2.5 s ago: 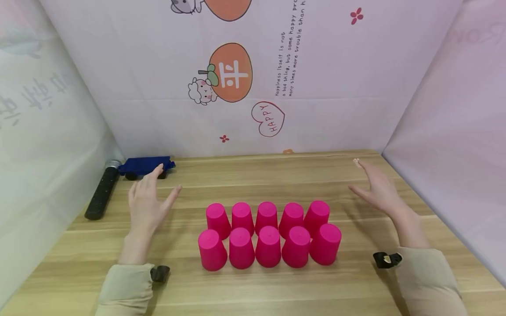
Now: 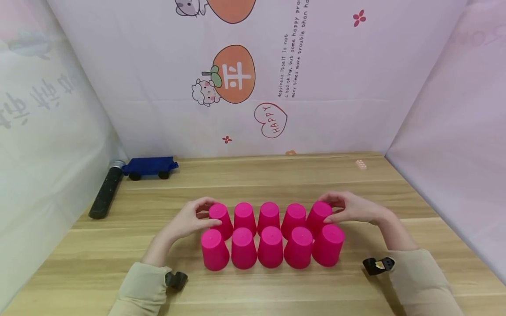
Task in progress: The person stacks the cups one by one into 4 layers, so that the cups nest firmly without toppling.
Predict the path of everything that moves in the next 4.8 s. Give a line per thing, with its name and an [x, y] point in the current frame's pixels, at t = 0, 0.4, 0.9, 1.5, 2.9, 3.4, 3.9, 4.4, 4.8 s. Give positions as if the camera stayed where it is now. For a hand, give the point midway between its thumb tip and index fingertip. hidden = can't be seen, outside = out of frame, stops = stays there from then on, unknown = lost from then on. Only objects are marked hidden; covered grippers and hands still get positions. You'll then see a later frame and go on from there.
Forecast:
pink plastic cup: [319, 217] [318, 217] [321, 208] [315, 190] [278, 190] stops
right hand: [325, 214] [325, 213] [329, 199] [324, 181] [282, 183] [283, 184] [295, 181] [312, 195] [311, 207]

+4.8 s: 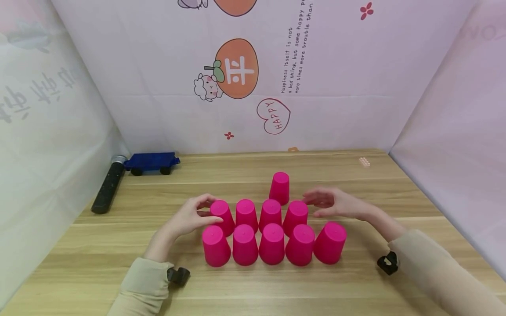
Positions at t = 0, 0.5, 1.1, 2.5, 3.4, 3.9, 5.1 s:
pink plastic cup: [222, 216] [222, 216] [222, 216] [239, 186] [258, 189] stops
left hand: [227, 212] [227, 212] [226, 211] [245, 178] [266, 182] [264, 180] [242, 204]
right hand: [314, 206] [306, 210] [301, 212] [301, 213] [302, 213] [302, 213] [312, 208]

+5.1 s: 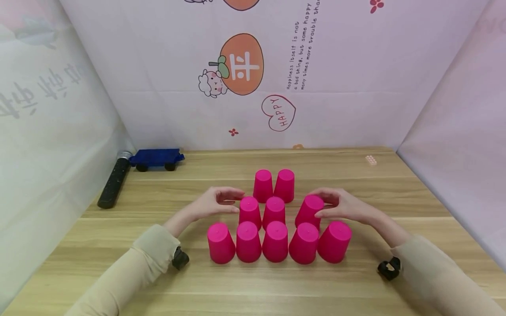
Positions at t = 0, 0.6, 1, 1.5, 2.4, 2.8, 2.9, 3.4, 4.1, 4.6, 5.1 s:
pink plastic cup: [310, 212] [319, 196] [312, 189] [307, 187] stops
pink plastic cup: [250, 212] [250, 212] [250, 212] [250, 212] [250, 212] [247, 212] [244, 212] [229, 205] [228, 190] [238, 188] [239, 187]
left hand: [246, 202] [255, 207] [255, 208] [255, 208] [255, 209] [253, 209] [249, 207] [233, 196] [233, 181] [242, 180] [244, 179]
right hand: [317, 207] [327, 188] [318, 181] [312, 180] [311, 180] [314, 178] [317, 177] [337, 184] [360, 219] [357, 235] [346, 237]

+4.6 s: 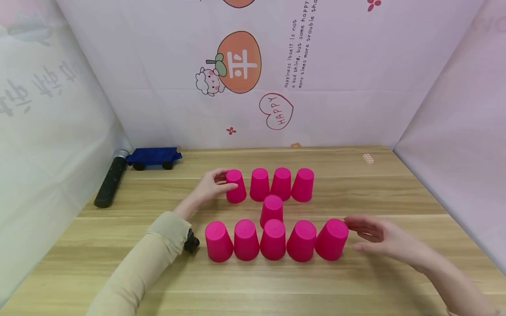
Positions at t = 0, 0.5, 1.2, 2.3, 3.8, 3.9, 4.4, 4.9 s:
pink plastic cup: [331, 240] [331, 240] [331, 239] [337, 196] [297, 160] stops
left hand: [240, 178] [242, 178] [243, 178] [203, 191] [225, 233] [224, 234] unknown
right hand: [354, 232] [343, 235] [339, 233] [344, 187] [302, 152] [302, 152] [304, 151] [318, 154]

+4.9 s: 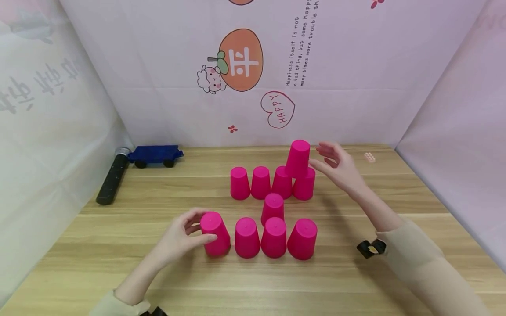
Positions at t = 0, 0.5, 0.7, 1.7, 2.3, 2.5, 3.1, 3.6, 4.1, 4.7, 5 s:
pink plastic cup: [215, 233] [212, 198] [219, 183] [243, 158] [248, 159] stops
pink plastic cup: [303, 239] [303, 239] [303, 239] [303, 239] [303, 239] [303, 239] [304, 239] [324, 224] [354, 181] [323, 130] [296, 122]
left hand: [221, 224] [218, 189] [225, 173] [249, 148] [255, 149] [255, 149] [256, 150] [251, 149] [228, 170] [240, 210] [248, 221]
right hand: [320, 153] [335, 183] [334, 199] [308, 228] [306, 230] [306, 231] [308, 231] [332, 215] [364, 171] [333, 118] [302, 109]

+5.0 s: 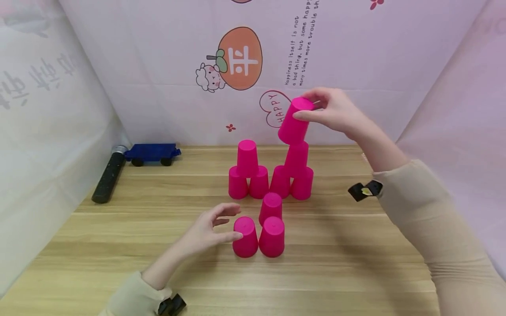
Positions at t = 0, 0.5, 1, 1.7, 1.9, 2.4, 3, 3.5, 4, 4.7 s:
pink plastic cup: [296, 121] [277, 133] [272, 155] stops
pink plastic cup: [245, 237] [245, 237] [245, 237] [245, 237] [245, 237] [247, 237] [241, 228] [225, 187] [232, 148] [257, 124]
left hand: [246, 221] [255, 226] [255, 228] [256, 228] [256, 228] [255, 229] [248, 216] [230, 174] [238, 134] [266, 109]
right hand: [301, 108] [278, 123] [275, 145] [276, 149] [276, 149] [277, 142] [314, 133] [315, 198] [298, 227] [281, 232]

